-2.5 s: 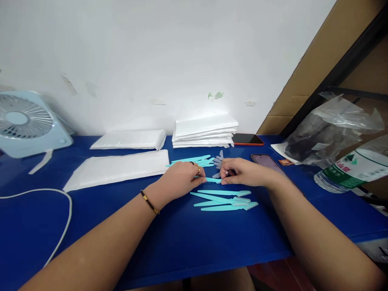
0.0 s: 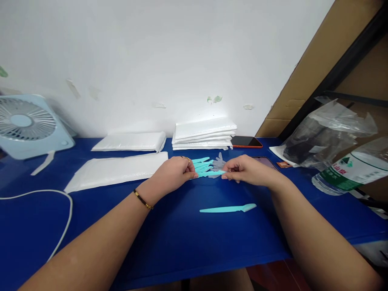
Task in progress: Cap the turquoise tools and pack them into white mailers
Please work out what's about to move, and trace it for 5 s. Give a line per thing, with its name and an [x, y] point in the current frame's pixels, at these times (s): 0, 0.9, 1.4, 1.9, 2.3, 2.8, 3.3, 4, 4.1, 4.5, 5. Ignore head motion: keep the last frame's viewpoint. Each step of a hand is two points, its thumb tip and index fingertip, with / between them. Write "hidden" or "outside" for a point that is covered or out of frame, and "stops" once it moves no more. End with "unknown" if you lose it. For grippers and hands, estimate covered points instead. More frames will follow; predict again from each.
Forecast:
turquoise tool: [228, 209] [212, 166] [201, 158] [204, 156] [204, 154] [203, 193] stops
turquoise tool: hidden hidden hidden hidden hidden hidden hidden [197, 178] [197, 178] [197, 178] [195, 189]
clear plastic cap: hidden hidden [228, 150] [224, 153] [224, 151] [225, 189] [228, 193] stops
left hand: [196, 173]/[190, 176] [199, 170]/[196, 174] [192, 157]/[193, 163] [192, 156]/[192, 161] [193, 155]/[193, 161] [197, 173]/[193, 173] [191, 173]/[194, 172] [194, 170]/[191, 175] [194, 169]/[191, 174] [195, 169]/[192, 174] [196, 179]/[195, 178]
right hand: [224, 177]/[224, 176] [232, 163]/[226, 161] [232, 148]/[229, 152] [225, 150]/[225, 157] [227, 149]/[226, 156] [220, 183]/[220, 183] [222, 182]/[222, 178] [222, 170]/[223, 171] [222, 170]/[223, 171] [221, 172]/[220, 172] [222, 172]/[219, 174]

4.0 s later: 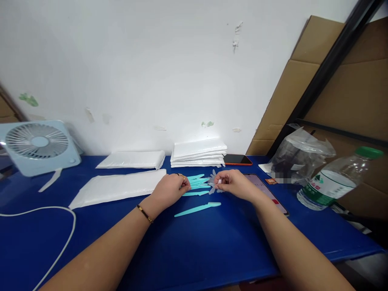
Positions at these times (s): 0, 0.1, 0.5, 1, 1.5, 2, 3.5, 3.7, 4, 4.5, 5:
turquoise tool: [193, 194] [193, 194] [193, 194] [191, 205] stops
turquoise tool: hidden hidden hidden [199, 193] [199, 193] [189, 203] stops
turquoise tool: hidden hidden hidden hidden hidden hidden hidden hidden [193, 177] [198, 185] [198, 188]
clear plastic cap: hidden hidden hidden hidden hidden hidden hidden [216, 178] [215, 177] [212, 186] [214, 188]
left hand: [190, 187]/[188, 191] [190, 186]/[187, 190] [191, 186]/[189, 190] [192, 195]/[191, 195] [190, 190]/[187, 196] [190, 190]/[190, 189] [184, 180]/[183, 183] [185, 178]/[184, 181] [184, 174]/[184, 179] [192, 182]/[191, 186] [187, 188]/[184, 192]
right hand: [215, 187]/[216, 187] [215, 186]/[216, 187] [214, 188]/[213, 188] [215, 189]/[213, 190] [213, 192]/[213, 193] [226, 186]/[222, 184] [221, 185]/[220, 185] [220, 180]/[219, 180] [220, 178]/[217, 178] [215, 187]/[213, 186] [220, 189]/[218, 188]

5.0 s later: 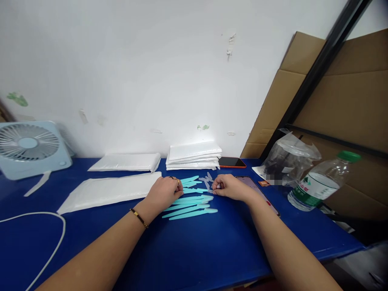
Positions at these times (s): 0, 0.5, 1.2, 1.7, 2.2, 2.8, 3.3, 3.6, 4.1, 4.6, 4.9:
left hand: [182, 191]/[180, 195] [183, 192]/[180, 195] [182, 192]/[179, 195] [182, 193]/[180, 196] [186, 191]/[187, 194] [184, 193]/[186, 194] [186, 197]/[185, 198] [187, 198]/[186, 197] [192, 200]/[194, 195] [194, 205]/[198, 195] [193, 202]/[193, 188]
right hand: [215, 192]/[214, 191] [214, 193]/[214, 191] [213, 195]/[215, 192] [213, 196]/[215, 194] [213, 185]/[206, 184] [210, 187]/[209, 188] [209, 187]/[207, 187] [206, 189]/[205, 189] [205, 189]/[203, 190] [209, 185]/[206, 185] [223, 183]/[218, 180]

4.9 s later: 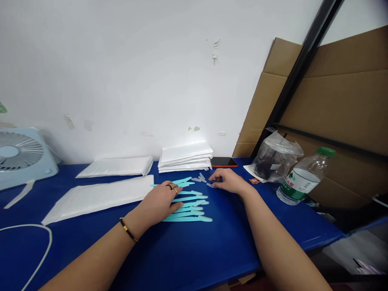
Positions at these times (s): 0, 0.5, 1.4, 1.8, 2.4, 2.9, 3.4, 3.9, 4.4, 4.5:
clear plastic cap: [210, 185] [208, 188] [198, 190] [196, 189] hidden hidden hidden hidden hidden hidden
left hand: [184, 203]/[185, 190] [187, 207]/[187, 192] [187, 211]/[189, 194] [186, 211]/[188, 193] [189, 209]/[188, 188] [190, 213]/[190, 190] [190, 214]/[189, 189] [193, 219]/[194, 191] [189, 211]/[189, 187] [189, 211]/[189, 187]
right hand: [215, 183]/[210, 180] [212, 186]/[208, 185] [204, 189]/[204, 189] [200, 188]/[199, 189] [199, 182]/[198, 182] [199, 188]/[199, 187] [202, 187]/[200, 188] [197, 188]/[196, 189] [204, 182]/[203, 183] [205, 181]/[204, 181]

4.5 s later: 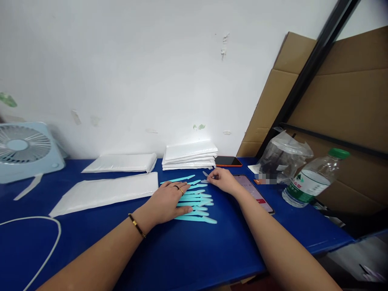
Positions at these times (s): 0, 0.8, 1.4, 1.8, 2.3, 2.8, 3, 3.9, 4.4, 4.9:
bunch of turquoise tools: hidden hidden [194, 202] [194, 202] [194, 202] [194, 204] [195, 202] [193, 195] [178, 191] [185, 197]
left hand: [193, 209]/[193, 186] [191, 210]/[193, 186] [191, 206]/[191, 184] [192, 208]/[192, 185] [192, 211]/[193, 186] [192, 219]/[195, 186] [193, 217]/[194, 186] [193, 198]/[193, 196] [191, 189]/[189, 189] [185, 192]/[188, 186]
right hand: [209, 180]/[208, 180] [204, 182]/[201, 181] [211, 179]/[204, 178] [210, 180]/[208, 179] [211, 180]/[208, 179] [204, 182]/[201, 179] [202, 183]/[200, 182] [202, 194]/[197, 190] [165, 168]/[169, 176] [187, 213]/[186, 211]

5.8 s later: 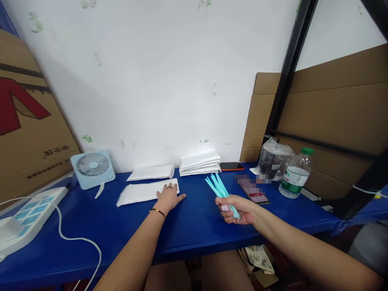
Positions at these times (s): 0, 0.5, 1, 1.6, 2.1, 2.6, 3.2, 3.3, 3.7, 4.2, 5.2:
white padded mailer: [148, 192] [179, 218] [179, 209] [173, 193] [178, 194] [176, 195] [178, 198] [180, 198] [183, 201] [177, 197] [189, 175]
bunch of turquoise tools: [222, 196] [238, 190] [234, 193] [237, 192] [215, 192] [205, 195] [208, 201] [209, 202] [206, 212] hidden hidden
left hand: [184, 193]/[178, 182] [154, 239]/[173, 240] [185, 210]/[182, 186] [184, 212]/[187, 184] [186, 200]/[191, 189] [187, 202]/[191, 191] [167, 179]/[162, 178] [166, 178]/[164, 181] [171, 180]/[168, 179] [190, 208]/[186, 194] [194, 175]/[187, 171]
right hand: [217, 199]/[220, 204] [232, 193]/[237, 198] [231, 202]/[233, 203] [235, 205]/[236, 204] [223, 201]/[223, 199] [213, 193]/[209, 191] [228, 181]/[222, 180] [223, 184]/[216, 183] [217, 185]/[209, 182] [203, 218]/[200, 217] [202, 161]/[200, 162]

